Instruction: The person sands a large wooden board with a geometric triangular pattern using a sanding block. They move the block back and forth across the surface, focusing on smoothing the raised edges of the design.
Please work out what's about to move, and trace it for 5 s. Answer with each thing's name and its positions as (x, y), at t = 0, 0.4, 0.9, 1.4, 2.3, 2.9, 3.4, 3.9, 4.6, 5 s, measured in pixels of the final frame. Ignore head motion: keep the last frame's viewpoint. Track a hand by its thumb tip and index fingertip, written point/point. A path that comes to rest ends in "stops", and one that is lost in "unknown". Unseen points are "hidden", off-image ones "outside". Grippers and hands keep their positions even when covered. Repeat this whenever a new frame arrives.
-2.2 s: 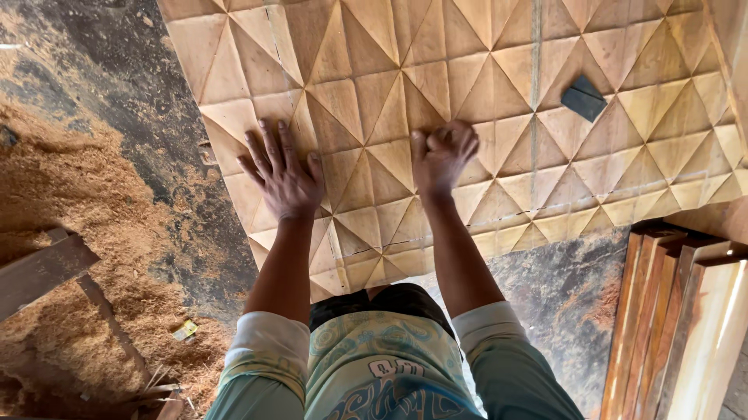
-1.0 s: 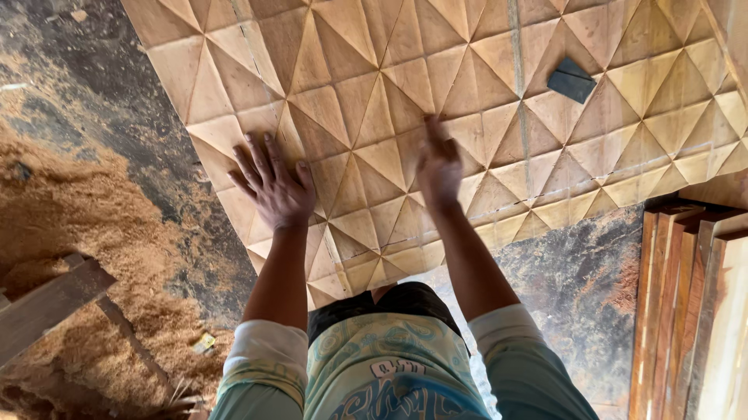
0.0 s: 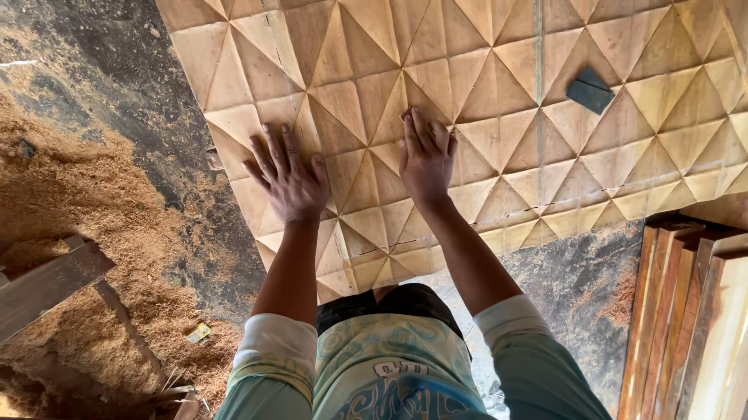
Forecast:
small folded reddish-brown sandpaper: (408, 114) (393, 75) (395, 86) (400, 124) (402, 119) (409, 69) (415, 108) (404, 117) (407, 80) (421, 157)
right hand: (404, 146)/(410, 120) (366, 128)/(397, 84) (362, 132)/(397, 91) (358, 157)/(400, 115) (363, 143)/(405, 103) (365, 118)/(415, 86) (366, 130)/(417, 96) (362, 144)/(405, 100) (368, 110)/(408, 73) (387, 198)/(423, 161)

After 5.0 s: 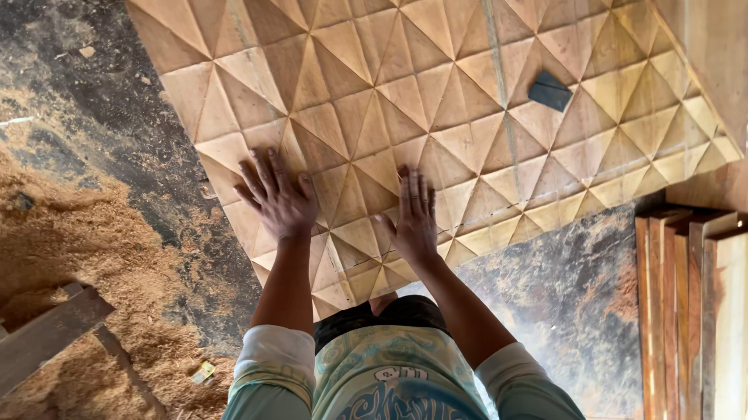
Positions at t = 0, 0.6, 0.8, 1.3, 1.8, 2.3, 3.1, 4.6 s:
small folded reddish-brown sandpaper: (404, 173) (422, 154) (416, 171) (413, 164) (427, 162) (423, 184) (426, 179) (423, 191)
left hand: (301, 170)/(268, 147) (310, 173)/(274, 148) (315, 172)/(277, 145) (307, 177)/(273, 150) (383, 161)/(376, 123) stops
right hand: (376, 215)/(407, 177) (367, 192)/(418, 162) (366, 191)/(418, 163) (369, 185)/(417, 166) (375, 195)/(420, 171) (383, 191)/(424, 168) (382, 207)/(425, 182) (380, 206)/(423, 183)

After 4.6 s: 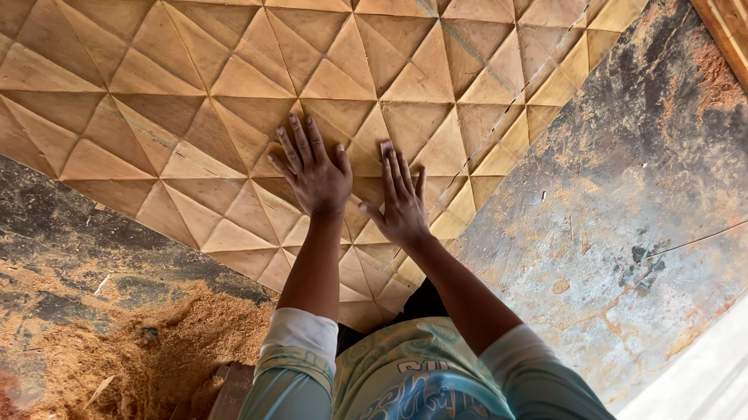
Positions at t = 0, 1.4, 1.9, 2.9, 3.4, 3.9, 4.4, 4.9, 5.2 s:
small folded reddish-brown sandpaper: (387, 148) (379, 114) (383, 148) (393, 151) (388, 149) (387, 158) (384, 122) (382, 130) (384, 116)
right hand: (355, 189)/(384, 140) (355, 178)/(381, 132) (361, 187)/(385, 141) (396, 165)/(393, 147) (388, 156)/(390, 133) (385, 153)/(388, 131) (386, 146)/(388, 124) stops

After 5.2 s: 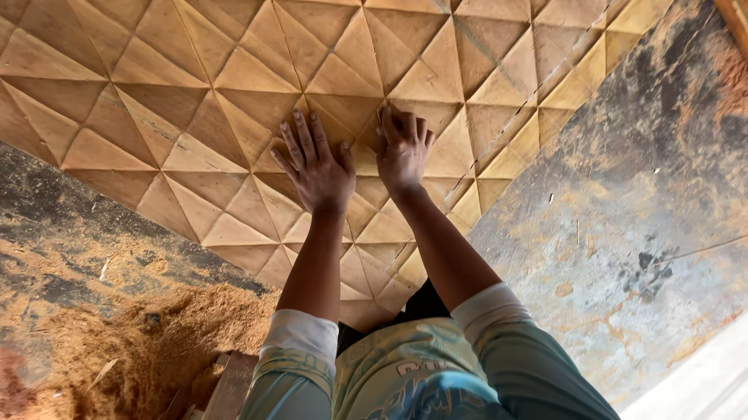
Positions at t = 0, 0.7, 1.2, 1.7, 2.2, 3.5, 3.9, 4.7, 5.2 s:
small folded reddish-brown sandpaper: (381, 117) (409, 147) (416, 148) (407, 140) (393, 146) (374, 140) (378, 136) (388, 131) (362, 145)
left hand: (341, 145)/(310, 116) (336, 144)/(301, 116) (328, 149)/(297, 124) (339, 161)/(307, 136) (346, 169)/(316, 165) (365, 166)/(336, 168) (366, 166)/(338, 168) (363, 165)/(332, 166) (347, 152)/(313, 157)
right hand: (382, 148)/(384, 125) (410, 146)/(405, 133) (415, 149)/(414, 145) (407, 140)/(411, 140) (386, 153)/(409, 140) (376, 149)/(383, 133) (380, 141)/(387, 128) (389, 140)/(396, 121) (369, 149)/(372, 131)

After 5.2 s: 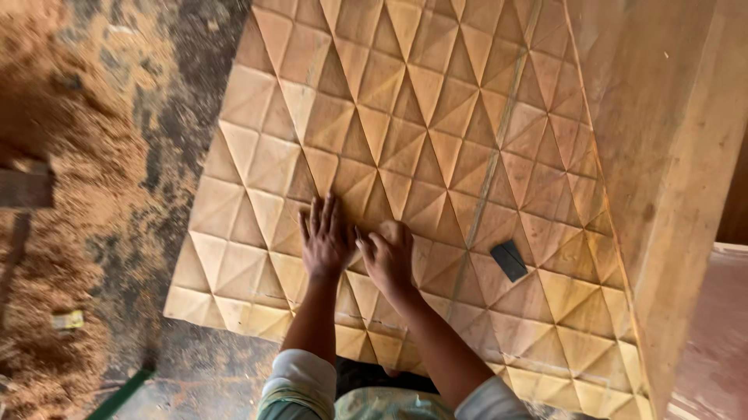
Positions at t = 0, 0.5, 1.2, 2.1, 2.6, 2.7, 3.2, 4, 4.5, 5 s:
small folded reddish-brown sandpaper: (362, 234) (369, 254) (371, 251) (391, 251) (386, 254) (388, 256) (387, 260) (384, 267) (381, 270) (401, 251)
left hand: (353, 225)/(337, 198) (361, 235)/(347, 207) (379, 262)/(368, 234) (368, 271)/(388, 250) (368, 276)/(386, 254) (369, 279)/(390, 255) (366, 283)/(388, 264) (364, 286)/(389, 268) (368, 287)/(390, 270) (385, 276)/(402, 256)
right hand: (363, 242)/(377, 238) (429, 240)/(463, 229) (433, 238)/(464, 227) (433, 238)/(466, 228) (435, 237)/(469, 225) (435, 235)/(469, 224) (441, 247)/(473, 237) stops

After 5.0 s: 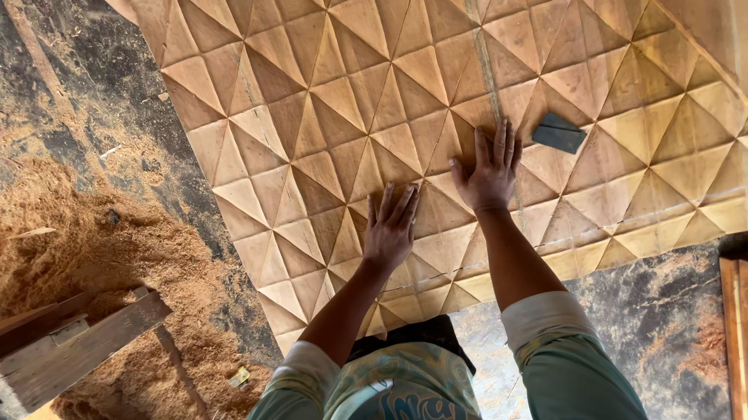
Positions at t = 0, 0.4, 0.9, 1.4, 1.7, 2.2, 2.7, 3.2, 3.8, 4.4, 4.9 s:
small folded reddish-brown sandpaper: (413, 190) (412, 193) (405, 207) (402, 216) (406, 214) (405, 214) (414, 200) (408, 205) (405, 204) (402, 206) (399, 215)
left hand: (412, 222)/(415, 196) (410, 222)/(415, 197) (402, 229)/(409, 204) (401, 240)/(407, 214) (403, 240)/(410, 212) (414, 241)/(413, 209) (418, 233)/(414, 201) (408, 234)/(411, 203) (409, 236)/(410, 204) (413, 237)/(407, 207) (412, 235)/(403, 205)

